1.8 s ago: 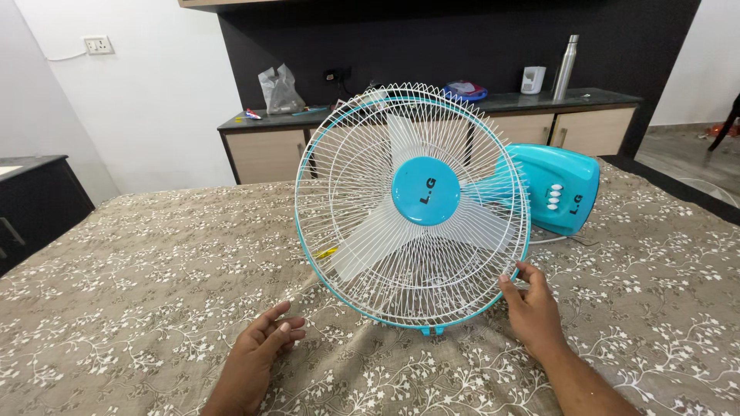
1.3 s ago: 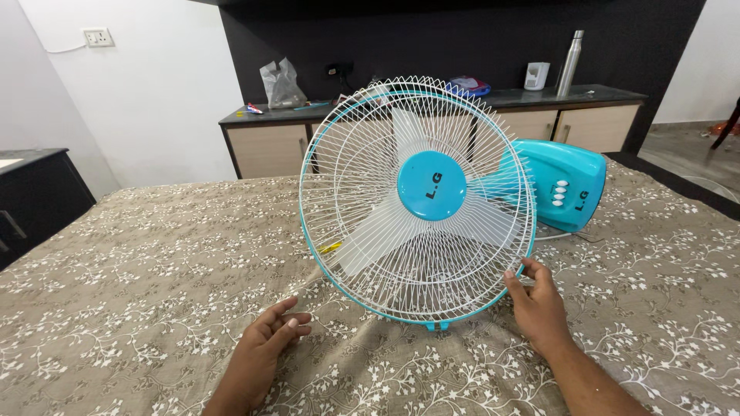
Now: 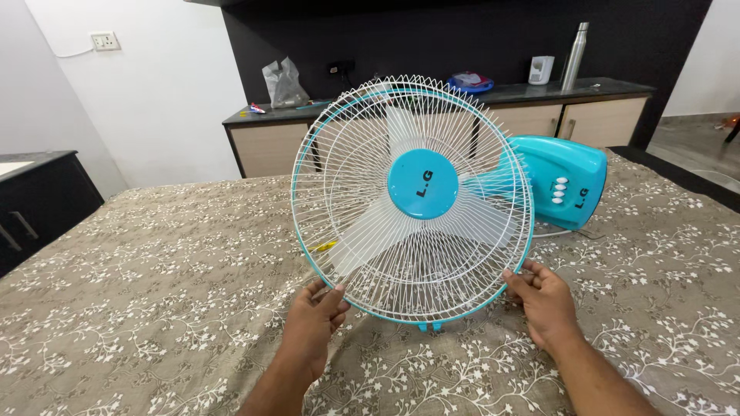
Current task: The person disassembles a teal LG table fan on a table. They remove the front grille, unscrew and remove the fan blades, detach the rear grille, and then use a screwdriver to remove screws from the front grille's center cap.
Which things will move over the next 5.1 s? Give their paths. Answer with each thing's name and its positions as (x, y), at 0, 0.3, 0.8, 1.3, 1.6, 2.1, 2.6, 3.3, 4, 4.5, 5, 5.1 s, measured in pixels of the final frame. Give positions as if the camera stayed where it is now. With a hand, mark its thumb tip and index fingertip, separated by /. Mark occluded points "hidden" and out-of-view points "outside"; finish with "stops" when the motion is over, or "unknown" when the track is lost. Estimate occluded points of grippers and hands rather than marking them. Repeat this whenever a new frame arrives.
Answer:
white wire front grille with teal LG cap: (421, 186) (420, 187) (415, 193) (416, 192) (414, 192) (392, 188) (253, 214) (114, 290) (129, 287) stops
left hand: (341, 288)/(331, 283) (347, 288)/(325, 274) (339, 288)/(318, 282) (358, 288)/(298, 252) (354, 288)/(297, 244) (305, 251)/(260, 256) (106, 330)/(155, 338) outside (213, 277)/(185, 277) (339, 278)/(321, 265) stops
right hand: (507, 274)/(516, 263) (498, 277)/(514, 268) (498, 277)/(506, 281) (477, 277)/(531, 240) (484, 277)/(519, 249) (480, 260)/(501, 243) (374, 308)/(398, 243) (362, 365)/(360, 316) (436, 330)/(441, 314) (430, 325)/(437, 313) (417, 221)/(426, 191) (410, 220)/(422, 185)

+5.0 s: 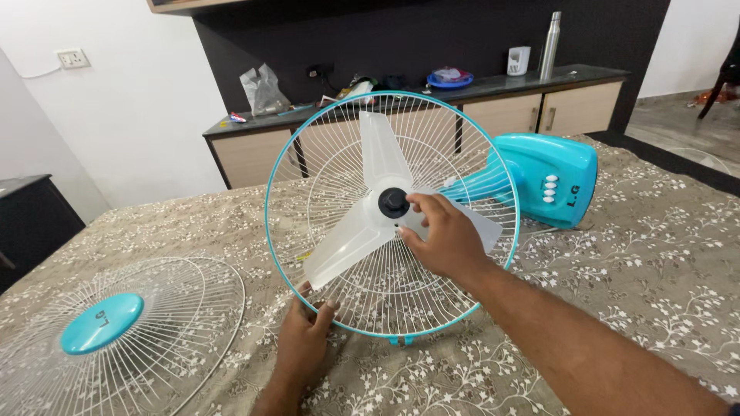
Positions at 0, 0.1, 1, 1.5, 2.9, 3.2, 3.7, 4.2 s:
left hand: (330, 303)/(310, 285) (328, 302)/(311, 284) (327, 302)/(297, 280) (379, 282)/(344, 238) (342, 284)/(346, 264) (350, 292)/(352, 271) (345, 301)/(351, 271) (347, 303)/(353, 272)
right hand: (402, 233)/(410, 201) (394, 233)/(404, 194) (391, 217)/(388, 196) (380, 212)/(408, 202) (386, 214)/(401, 195) (380, 211)/(403, 196) (390, 213)/(383, 194) (387, 218)/(383, 191)

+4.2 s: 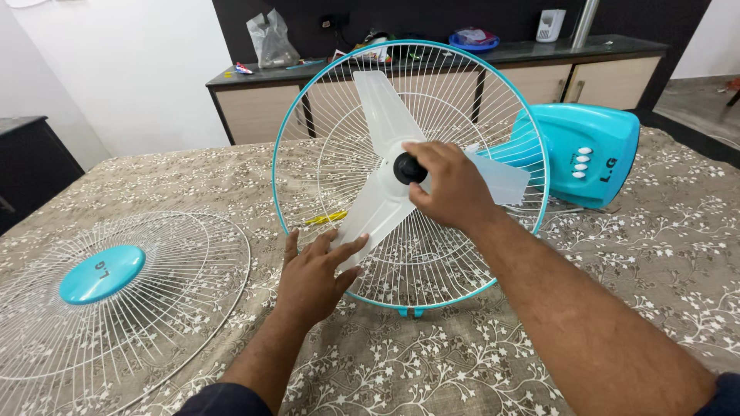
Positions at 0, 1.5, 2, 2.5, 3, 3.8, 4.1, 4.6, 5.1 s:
black blade cap nut: (409, 168) (410, 169) (410, 168) (411, 171) (427, 178) hidden hidden hidden hidden
left hand: (359, 272)/(366, 239) (360, 273)/(366, 239) (360, 273)/(367, 240) (360, 271)/(367, 238) (360, 272)/(366, 237) (356, 268)/(344, 218) (359, 269)/(346, 220) (352, 260)/(324, 223) (349, 265)/(326, 224)
right hand: (410, 183)/(409, 151) (407, 190)/(415, 151) (410, 198)/(419, 174) (410, 199)/(428, 159) (417, 186)/(435, 168) (420, 174)/(447, 145) (410, 173)/(438, 159) (411, 171)/(441, 165) (410, 171)/(440, 164)

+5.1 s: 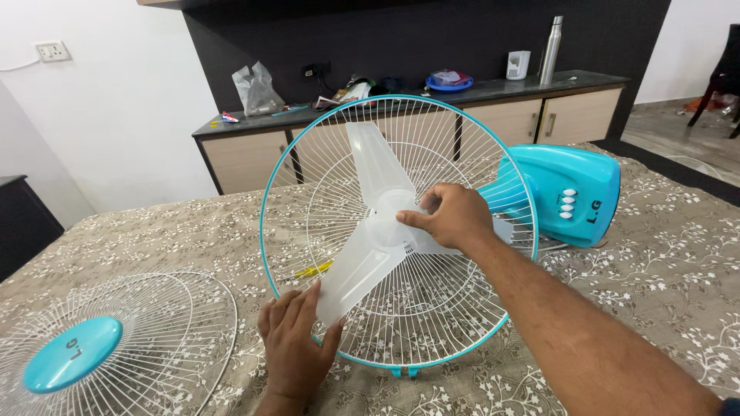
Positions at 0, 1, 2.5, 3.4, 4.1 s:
translucent white three-blade fan propeller: (395, 218) (379, 239) outside outside outside
black blade cap nut: hidden (433, 223) outside (241, 414) (239, 403)
left hand: (341, 323)/(315, 282) (352, 338)/(314, 282) outside outside (271, 360)/(271, 332)
right hand: (398, 221)/(427, 211) (383, 245)/(418, 216) outside/(231, 395) outside/(238, 378) (356, 384)/(355, 360)

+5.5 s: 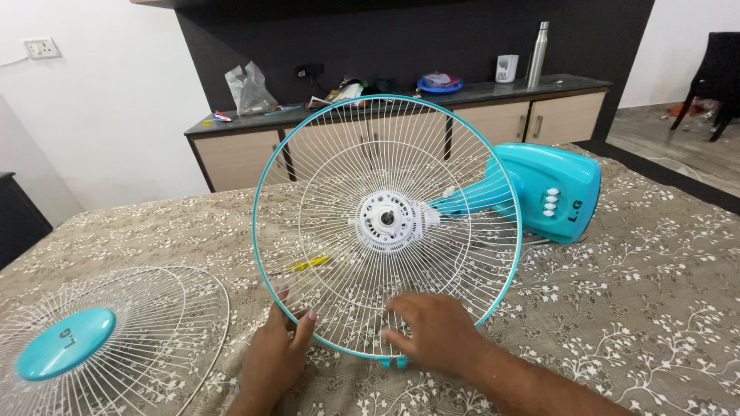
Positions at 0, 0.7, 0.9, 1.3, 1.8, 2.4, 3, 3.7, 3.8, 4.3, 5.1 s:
left hand: (311, 314)/(284, 292) (315, 326)/(283, 296) (315, 328)/(277, 295) stops
right hand: (384, 336)/(394, 304) (385, 240)/(398, 205) (389, 240)/(400, 203) (390, 239)/(398, 205) (388, 240)/(390, 205) (386, 243)/(392, 208) (385, 242)/(392, 208) (373, 243)/(398, 218) (372, 243)/(398, 217) (367, 240)/(395, 220) (398, 225)/(368, 210)

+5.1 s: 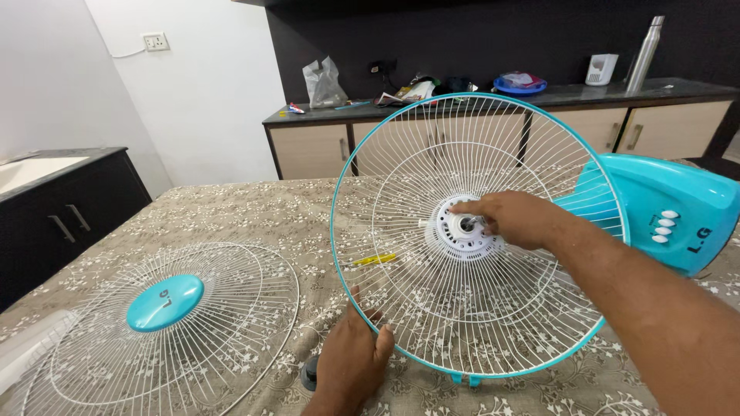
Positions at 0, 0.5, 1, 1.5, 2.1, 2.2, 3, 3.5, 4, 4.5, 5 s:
right hand: (486, 233)/(452, 213) (483, 225)/(453, 213) (485, 228)/(456, 210) (483, 218)/(456, 208) (480, 233)/(455, 210) (477, 233)/(453, 208) (453, 243)/(476, 214) (450, 241)/(478, 216) (451, 239)/(473, 214) (453, 243)/(463, 211) (458, 247)/(459, 212)

